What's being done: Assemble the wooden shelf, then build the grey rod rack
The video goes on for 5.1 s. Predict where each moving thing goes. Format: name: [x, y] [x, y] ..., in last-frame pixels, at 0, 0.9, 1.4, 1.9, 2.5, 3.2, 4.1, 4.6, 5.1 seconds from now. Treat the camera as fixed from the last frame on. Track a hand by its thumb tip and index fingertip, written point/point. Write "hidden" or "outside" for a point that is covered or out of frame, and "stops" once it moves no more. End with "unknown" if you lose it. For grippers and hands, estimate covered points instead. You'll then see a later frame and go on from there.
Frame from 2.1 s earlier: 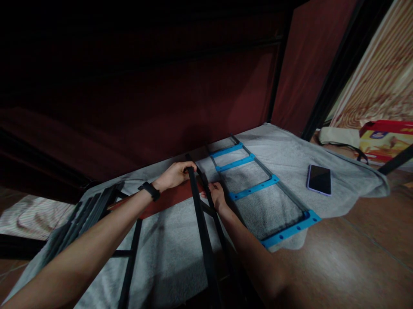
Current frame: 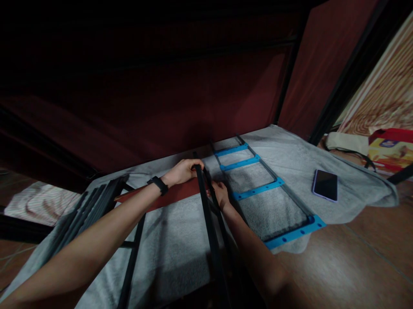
left hand: [200, 173]/[202, 172] [200, 173]/[202, 172] [200, 174]/[202, 172] [200, 173]/[203, 171] [200, 174]/[202, 172] [201, 175]/[203, 174] [203, 176]/[205, 175] [204, 180]/[208, 178] [157, 193]/[158, 173]

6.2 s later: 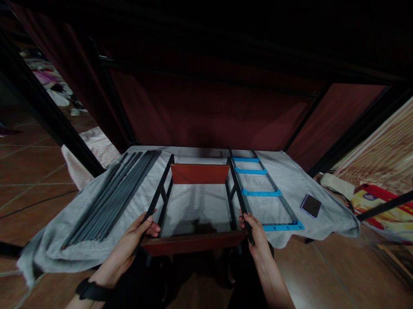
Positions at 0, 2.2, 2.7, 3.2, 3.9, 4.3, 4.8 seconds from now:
two-tier wooden shelf with black metal frame: [200, 176] [200, 175] [201, 174] [201, 175] [200, 174] [199, 174] [201, 165]
left hand: [157, 219]/[157, 212] [176, 163]/[175, 163] [176, 163]/[176, 164] [175, 163]/[169, 162] [175, 164]/[173, 159] [175, 163]/[177, 167] [168, 150]/[170, 152]

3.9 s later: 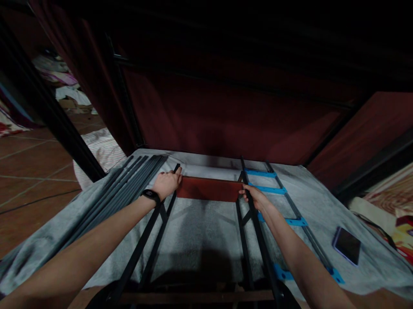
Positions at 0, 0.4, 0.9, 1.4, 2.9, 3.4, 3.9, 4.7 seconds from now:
two-tier wooden shelf with black metal frame: [209, 191] [208, 190] [212, 182] [226, 135] [218, 177] [223, 177] [203, 176] [201, 179]
left hand: [181, 176]/[180, 169] [181, 175]/[182, 180] [174, 162]/[176, 164] [152, 108]/[166, 116] [147, 189]/[153, 165] [159, 198]/[154, 167] [132, 194]/[126, 168] [119, 199]/[126, 174]
right hand: [243, 186]/[243, 187] [243, 183]/[243, 185] [256, 178]/[258, 182] [317, 135]/[297, 151] [309, 196]/[288, 177] [296, 200]/[296, 179] unknown

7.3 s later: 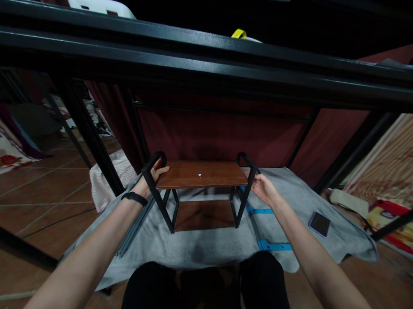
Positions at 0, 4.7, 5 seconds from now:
left hand: [171, 165]/[167, 156] [160, 192]/[159, 184] [154, 191]/[156, 189]
right hand: [252, 177]/[245, 173] [267, 171]/[254, 167] [250, 175]/[246, 172]

